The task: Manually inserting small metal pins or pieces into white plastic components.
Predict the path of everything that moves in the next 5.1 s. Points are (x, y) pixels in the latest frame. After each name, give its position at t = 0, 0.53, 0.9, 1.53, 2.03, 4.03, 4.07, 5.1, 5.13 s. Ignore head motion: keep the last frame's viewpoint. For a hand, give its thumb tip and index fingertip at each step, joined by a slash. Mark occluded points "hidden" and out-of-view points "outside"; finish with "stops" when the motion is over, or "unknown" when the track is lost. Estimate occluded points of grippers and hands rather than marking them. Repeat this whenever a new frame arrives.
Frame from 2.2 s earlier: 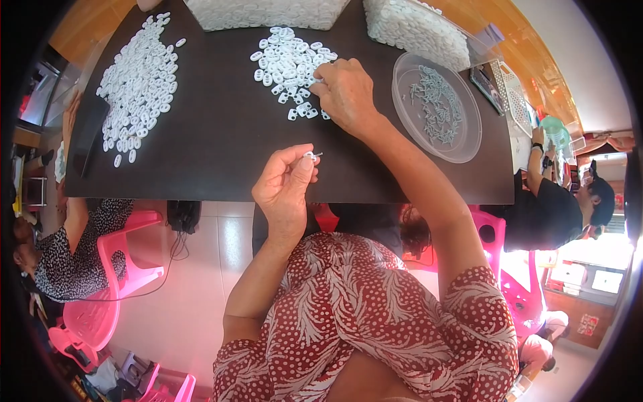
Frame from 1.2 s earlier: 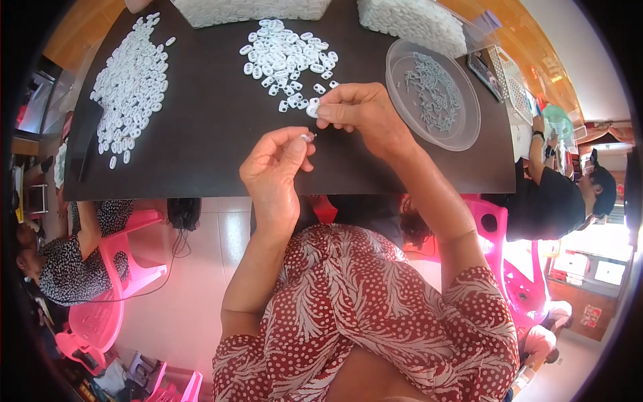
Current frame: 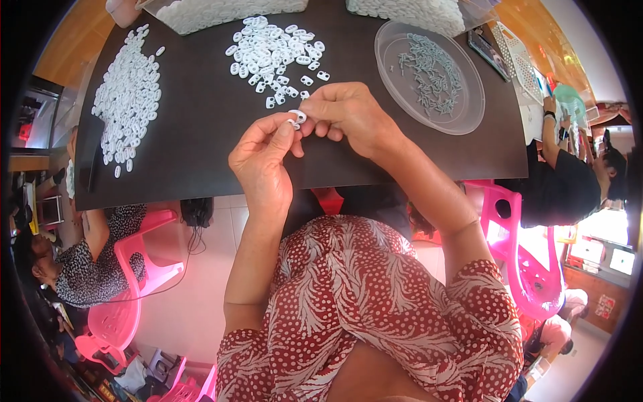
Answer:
small white two-hole plastic insert: (293, 125) (297, 129) (290, 132) (297, 132) (300, 136) (303, 142) (303, 142) (304, 147) (304, 147)
white oval plastic shell: (298, 116) (302, 114) (311, 114) (307, 129) (309, 126) (302, 130) (303, 129) (301, 137) (301, 138)
left hand: (286, 122)/(289, 116) (289, 126)/(294, 118) (285, 130)/(288, 122) (291, 131)/(293, 120) (292, 135)/(298, 126) (295, 140)/(293, 132) stops
right hand: (306, 104)/(307, 115) (309, 111)/(303, 109) (316, 113)/(309, 111) (313, 119)/(306, 123) (313, 128)/(306, 124) (312, 130)/(306, 124) (312, 130)/(306, 124) (313, 140)/(307, 133) (312, 140)/(307, 133)

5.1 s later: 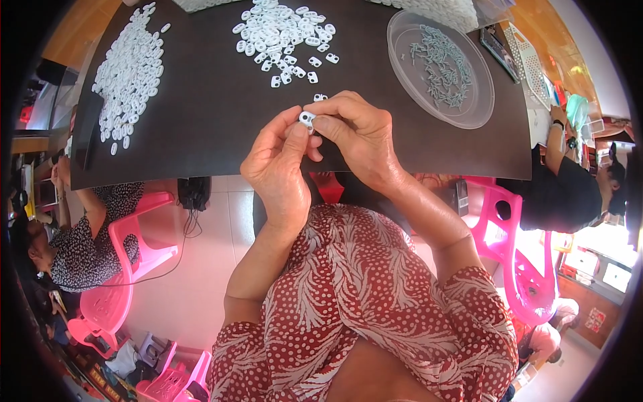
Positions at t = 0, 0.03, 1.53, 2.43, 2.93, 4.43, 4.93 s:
small white two-hole plastic insert: (308, 129) (308, 129) (308, 134) (311, 144) (308, 138) hidden hidden
white oval plastic shell: (306, 119) (306, 119) (310, 125) (311, 137) (308, 133) hidden hidden
small white two-hole plastic insert: (320, 97) (320, 97) (320, 97) (320, 97) (320, 97) (309, 78) (321, 114)
left hand: (300, 124)/(297, 108) (300, 124)/(297, 108) (298, 132)/(300, 111) (296, 150)/(296, 132) (294, 140)/(297, 130) (304, 102)/(314, 90) (322, 113)/(321, 110)
right hand: (318, 122)/(313, 115) (318, 122)/(313, 115) (316, 139)/(316, 120) (310, 151)/(318, 127) (314, 139)/(314, 120) (427, 18)/(423, 12) (421, 65)/(417, 63)

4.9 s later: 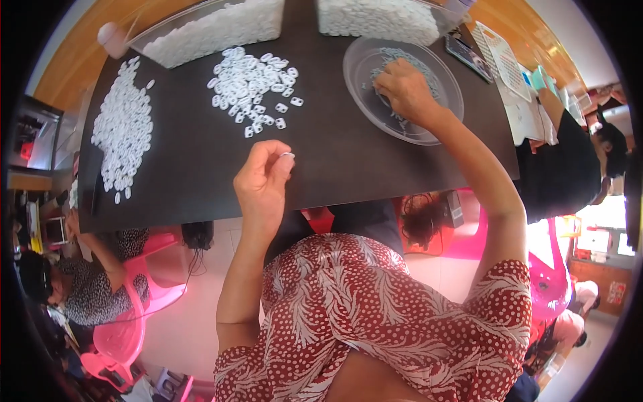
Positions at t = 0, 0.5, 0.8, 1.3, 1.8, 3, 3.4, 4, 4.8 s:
small white two-hole plastic insert: (287, 156) (295, 160) (296, 166) (292, 170) (288, 166) (281, 176) (280, 173) (275, 172) (240, 173)
small metal spring pin: hidden hidden hidden hidden (357, 101) (290, 171) (287, 169) (281, 169) (252, 169)
left hand: (289, 155)/(288, 152) (290, 161)/(289, 153) (297, 169)/(294, 154) (289, 167)/(289, 160) (283, 165)/(285, 154) (285, 176)/(284, 164) (283, 174)/(283, 164) (278, 172)/(277, 161) (244, 173)/(242, 161)
right hand: (383, 88)/(379, 86) (374, 89)/(378, 87) (379, 86)/(380, 87) (365, 91)/(367, 88) (364, 103)/(368, 98) (296, 173)/(296, 162) (292, 170)/(293, 163) (286, 170)/(290, 168) (258, 127)/(250, 115)

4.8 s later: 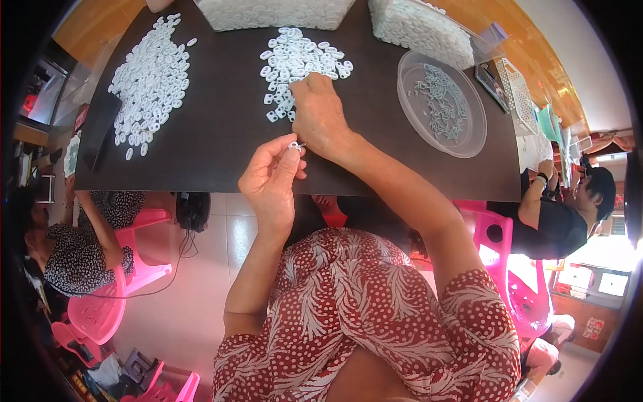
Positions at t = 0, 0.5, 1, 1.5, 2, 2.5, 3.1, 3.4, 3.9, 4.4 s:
small white two-hole plastic insert: (294, 147) (291, 145) (298, 142) (296, 143) hidden hidden (293, 143) (307, 146) stops
white oval plastic shell: hidden hidden hidden hidden hidden (308, 119) (312, 129) (321, 135) (320, 141) (318, 144)
bunch of white oval plastic shells: (299, 57) (289, 52) (307, 54) (318, 68) stops
right hand: (305, 109)/(300, 96) (289, 64)/(287, 58) (282, 78)/(281, 75) (335, 96)/(327, 90) (315, 105)/(307, 104) (314, 118)/(319, 115) (319, 135)/(320, 125) (328, 135)/(322, 126) (327, 142)/(324, 134) (325, 144)/(322, 137)

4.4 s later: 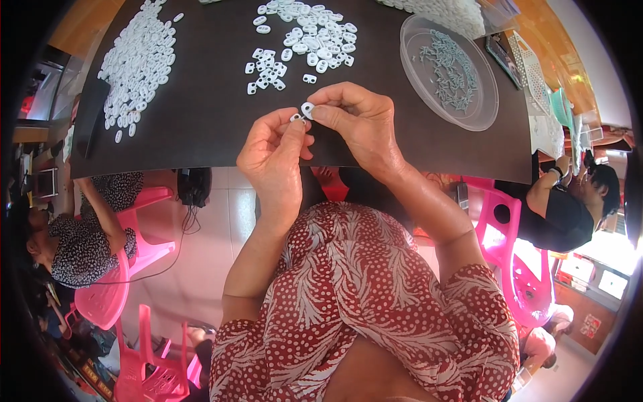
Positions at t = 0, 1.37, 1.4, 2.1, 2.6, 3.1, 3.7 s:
small white two-hole plastic insert: (297, 119) (312, 126) (312, 126) (318, 132) (324, 144) (330, 157) (330, 154)
white oval plastic shell: (308, 111) (310, 117) (310, 117) (317, 123) (323, 137) (329, 149) (331, 149)
left hand: (297, 120)/(296, 111) (301, 119)/(304, 104) (301, 119)/(304, 104) (308, 131)/(307, 112) (310, 145)/(311, 129) (318, 158)/(318, 138) (320, 162)/(319, 140)
right hand: (317, 111)/(313, 103) (320, 132)/(316, 112) (320, 133)/(315, 111) (325, 137)/(325, 114) (332, 145)/(331, 121) (330, 160)/(340, 133) (324, 159)/(341, 135)

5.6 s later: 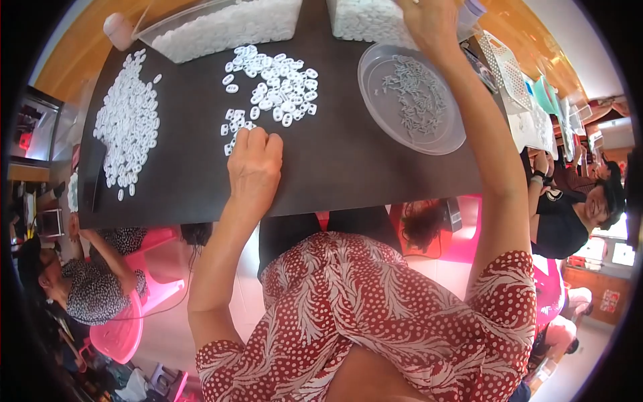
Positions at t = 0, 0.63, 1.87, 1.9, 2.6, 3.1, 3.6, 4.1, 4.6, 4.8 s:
small white two-hole plastic insert: hidden hidden hidden hidden hidden hidden hidden (289, 134) (301, 155) (302, 157)
small metal spring pin: hidden hidden (394, 91) (390, 91) (322, 121) (315, 129) (319, 119) (317, 126) (310, 153) (309, 155)
left hand: (269, 150)/(273, 141) (313, 169)/(311, 170) (318, 175)/(314, 174) (318, 175)/(314, 174) (317, 174)/(316, 168) (309, 134)/(306, 122) (300, 127)/(298, 123) (294, 140)/(290, 131) (304, 154)/(304, 149) (305, 157)/(305, 153)
right hand: outside (415, 99)/(414, 92) (397, 95)/(399, 92) (396, 95)/(397, 92) (327, 126)/(327, 120) (321, 131)/(322, 121) (324, 124)/(326, 112) (330, 134)/(328, 126) (317, 153)/(315, 143) (315, 156)/(314, 147)

